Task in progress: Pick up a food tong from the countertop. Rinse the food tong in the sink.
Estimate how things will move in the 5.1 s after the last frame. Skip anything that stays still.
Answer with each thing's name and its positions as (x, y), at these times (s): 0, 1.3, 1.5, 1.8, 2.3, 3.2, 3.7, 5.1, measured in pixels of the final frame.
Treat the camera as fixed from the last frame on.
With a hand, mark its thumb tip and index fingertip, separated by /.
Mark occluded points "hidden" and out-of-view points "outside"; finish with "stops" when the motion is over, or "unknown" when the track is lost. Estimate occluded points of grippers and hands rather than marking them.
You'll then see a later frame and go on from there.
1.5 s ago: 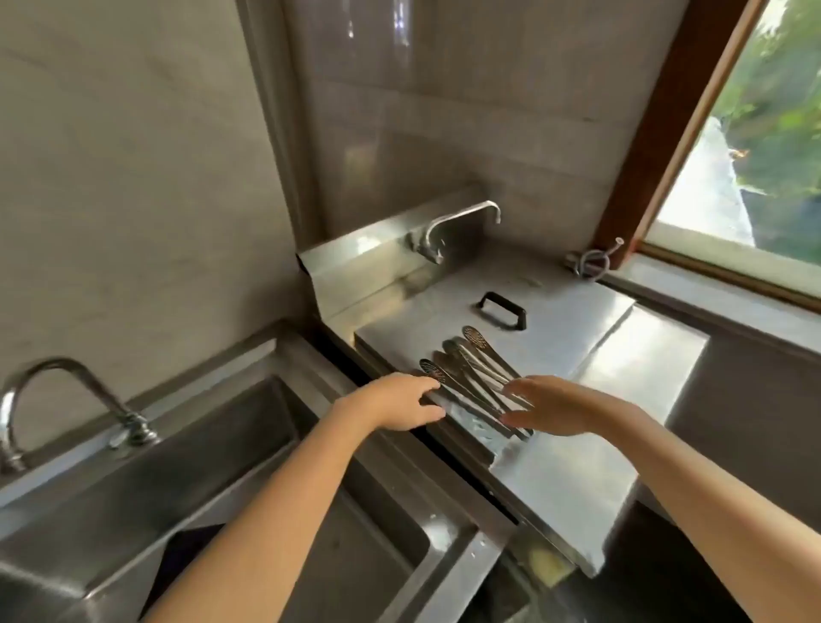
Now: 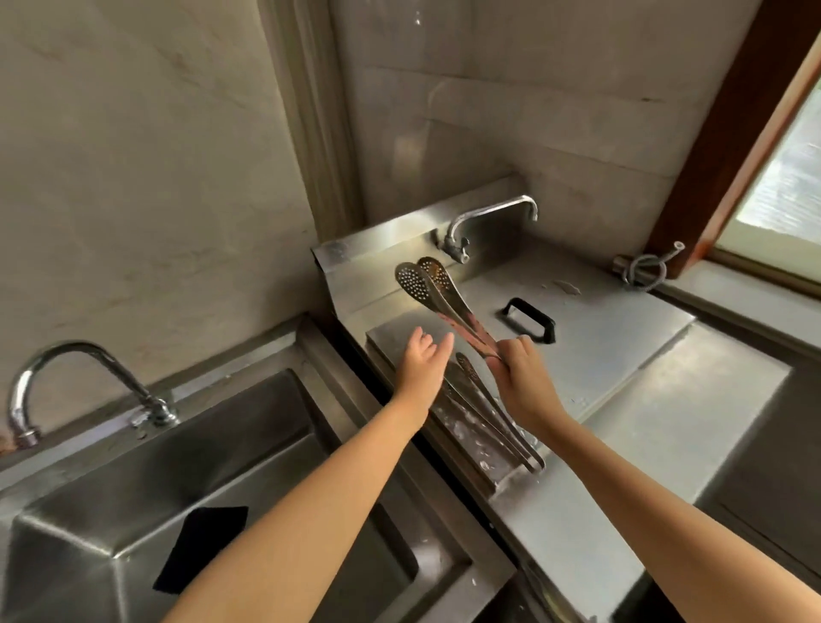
perforated steel food tongs: (459, 316) outside outside (69, 543) (103, 535) (103, 525) (101, 523) (86, 519)
chrome faucet handle: (149, 416) (149, 416) (149, 416) (149, 416) (139, 419) (135, 422) (107, 427) (107, 427)
left hand: (450, 337)/(421, 329) outside outside/(1, 577) (80, 519)/(81, 538) (111, 514)/(121, 523) (115, 504)/(127, 516) (114, 501)/(122, 522) (58, 439)/(80, 444)
right hand: (489, 356)/(492, 356) (57, 537)/(76, 554) (125, 476)/(138, 488) (138, 440)/(142, 425) (162, 426)/(129, 404) (142, 424)/(135, 416) (91, 452)/(103, 461) (74, 444)/(78, 476)

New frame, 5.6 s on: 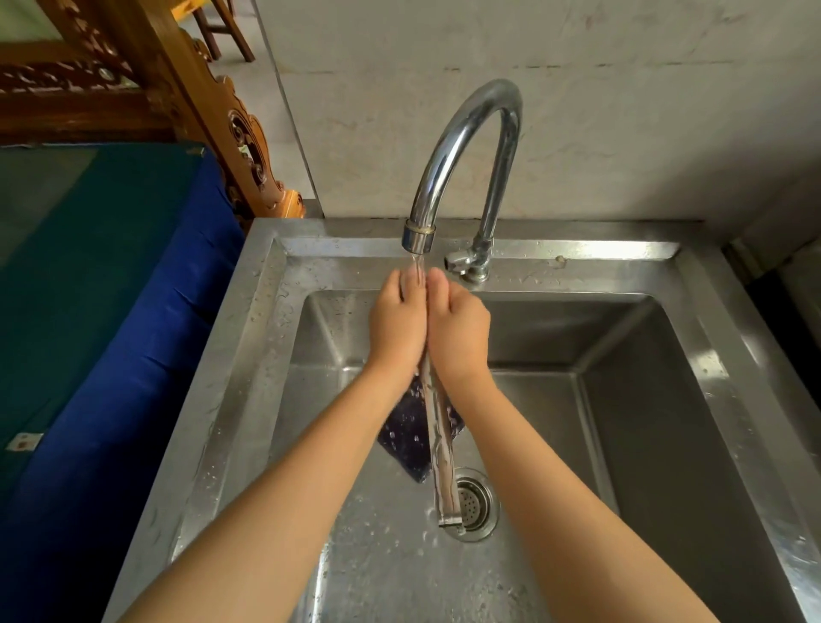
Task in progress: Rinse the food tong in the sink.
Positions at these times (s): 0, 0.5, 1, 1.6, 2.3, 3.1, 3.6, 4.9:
perforated steel food tongs: (432, 396) (411, 394) (408, 407) (430, 382) (410, 370) (404, 355) (394, 365) (387, 373)
left hand: (417, 265)/(435, 286) (410, 274)/(434, 270) (422, 292)/(421, 323) (408, 279)/(418, 308) (402, 250)/(426, 278) (374, 275)/(390, 318) (350, 291)/(391, 328) (351, 297)/(373, 348)
right hand: (436, 268)/(424, 309) (415, 265)/(427, 314) (440, 270)/(418, 307) (421, 264)/(421, 301) (418, 271)/(423, 303) (453, 273)/(448, 295) (388, 313)/(421, 257) (412, 299)/(414, 293)

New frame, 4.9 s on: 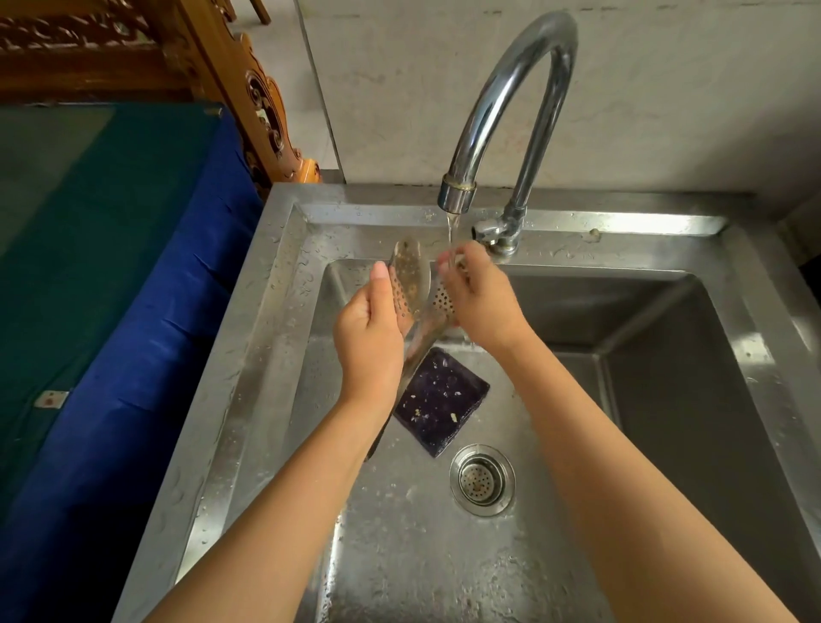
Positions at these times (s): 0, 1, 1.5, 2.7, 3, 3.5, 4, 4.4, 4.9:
perforated steel food tongs: (413, 344) (408, 360) (443, 365) (460, 341) (463, 337) (447, 349) (467, 360) (464, 349) (473, 338)
left hand: (379, 262)/(399, 318) (369, 285)/(399, 299) (425, 246)/(456, 240) (457, 256)/(473, 261) (435, 242)/(466, 248) (437, 213)/(457, 242) (439, 230)/(479, 254) (445, 223)/(479, 248) (448, 235)/(465, 248)
right hand: (440, 268)/(442, 262) (435, 233)/(437, 252) (424, 234)/(421, 215) (468, 225)/(468, 269) (453, 245)/(462, 271) (459, 217)/(450, 254) (455, 210)/(457, 257) (458, 206)/(459, 253) (465, 196)/(462, 240)

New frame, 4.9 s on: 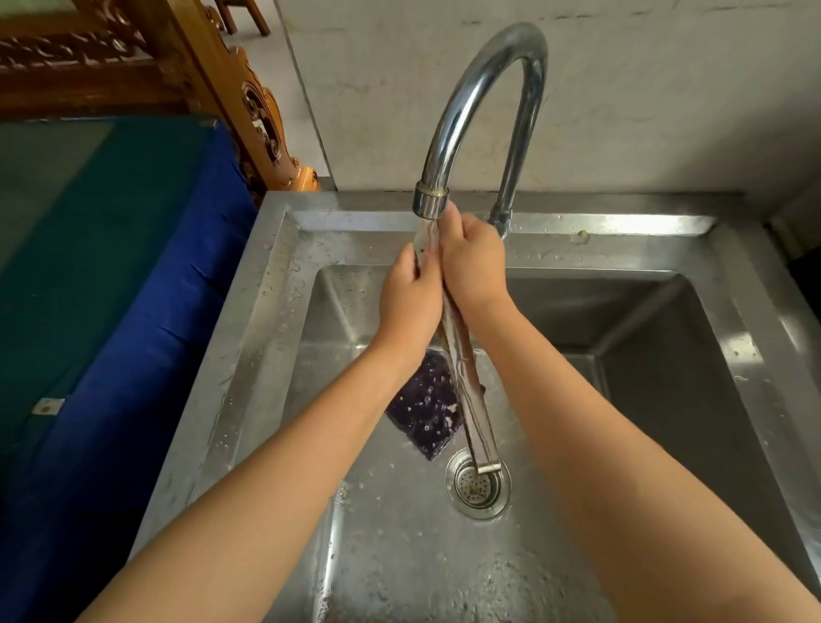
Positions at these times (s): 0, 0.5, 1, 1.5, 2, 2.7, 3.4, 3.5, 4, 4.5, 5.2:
perforated steel food tongs: (457, 340) (420, 275) (418, 296) (434, 317) (453, 317) (464, 310) (455, 324) (442, 331) (441, 329) (436, 296) (444, 293)
left hand: (430, 239)/(448, 251) (379, 188)/(401, 223) (357, 185)/(391, 220) (409, 223)/(402, 225) (422, 213)/(449, 239) (446, 218)/(439, 202) (452, 280)/(458, 275) (418, 246)/(427, 248) (400, 213)/(429, 252) (400, 225)/(379, 200) (419, 227)/(435, 233)
right hand: (446, 201)/(443, 244) (417, 272)/(424, 308) (417, 323)/(437, 348) (434, 341)/(449, 362) (429, 335)/(443, 368) (447, 329)/(456, 353) (453, 339)/(450, 377) (441, 347)/(444, 382) (432, 342)/(437, 378) (437, 297)/(439, 316) (438, 305)/(454, 318)

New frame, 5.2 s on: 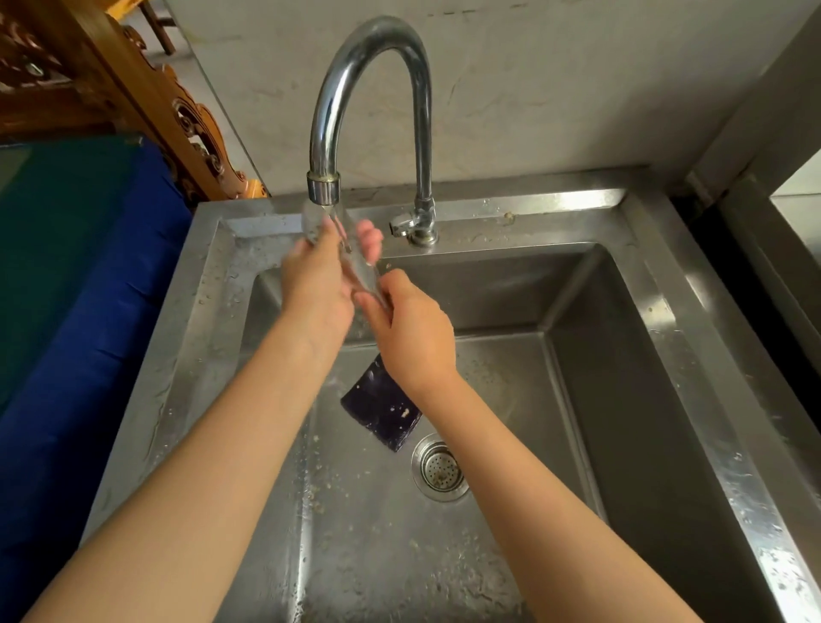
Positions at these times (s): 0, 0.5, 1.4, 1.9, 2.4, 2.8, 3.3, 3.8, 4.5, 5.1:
perforated steel food tongs: (364, 279) (376, 283) (357, 284) (336, 272) (318, 257) (352, 259) (372, 325) (371, 314) (353, 289) (343, 299)
left hand: (333, 218)/(350, 224) (320, 275)/(299, 273) (348, 206)/(359, 218) (281, 154)/(316, 196) (317, 216)/(319, 216) (361, 242)/(390, 253) (370, 305)/(391, 299) (369, 296)/(392, 290) (338, 264)/(355, 263) (334, 285)/(342, 280)
right hand: (358, 290)/(376, 302) (414, 242)/(442, 292) (363, 254)/(355, 275) (348, 298)/(365, 324) (405, 278)/(392, 295) (399, 318)/(403, 328) (399, 381)/(396, 378) (395, 370)/(393, 365) (423, 333)/(411, 318) (377, 311)/(357, 279)

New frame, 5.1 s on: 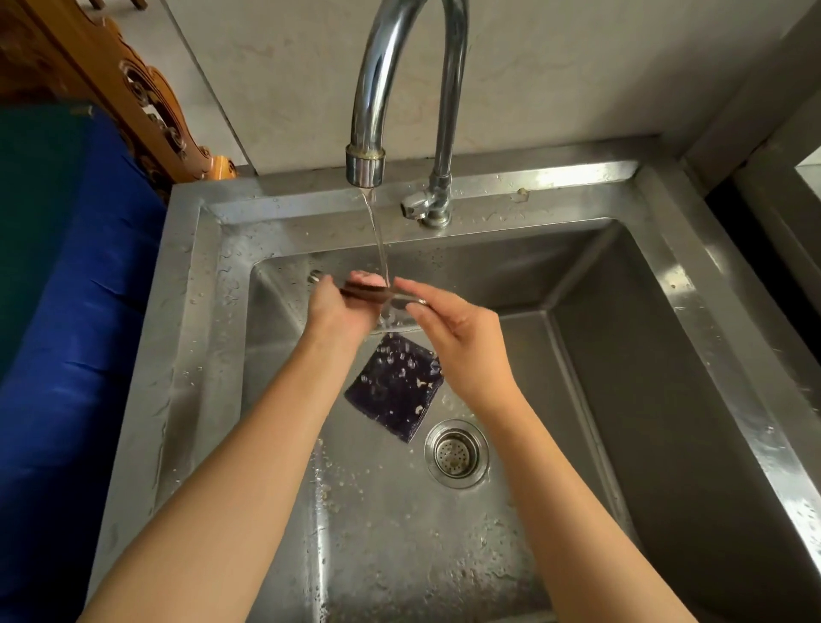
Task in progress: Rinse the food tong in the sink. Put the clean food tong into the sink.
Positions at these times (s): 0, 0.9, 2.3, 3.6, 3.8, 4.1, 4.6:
perforated steel food tongs: (375, 294) (377, 301) (552, 438) (614, 487) (614, 487) (614, 487) hidden
left hand: (343, 274)/(354, 269) (372, 274)/(384, 275) (489, 506)/(480, 459) (621, 434)/(595, 381) (794, 388)/(726, 340) outside outside
right hand: (410, 305)/(392, 272) (404, 310)/(396, 283) (553, 456)/(564, 446) (690, 422)/(697, 383) outside outside outside

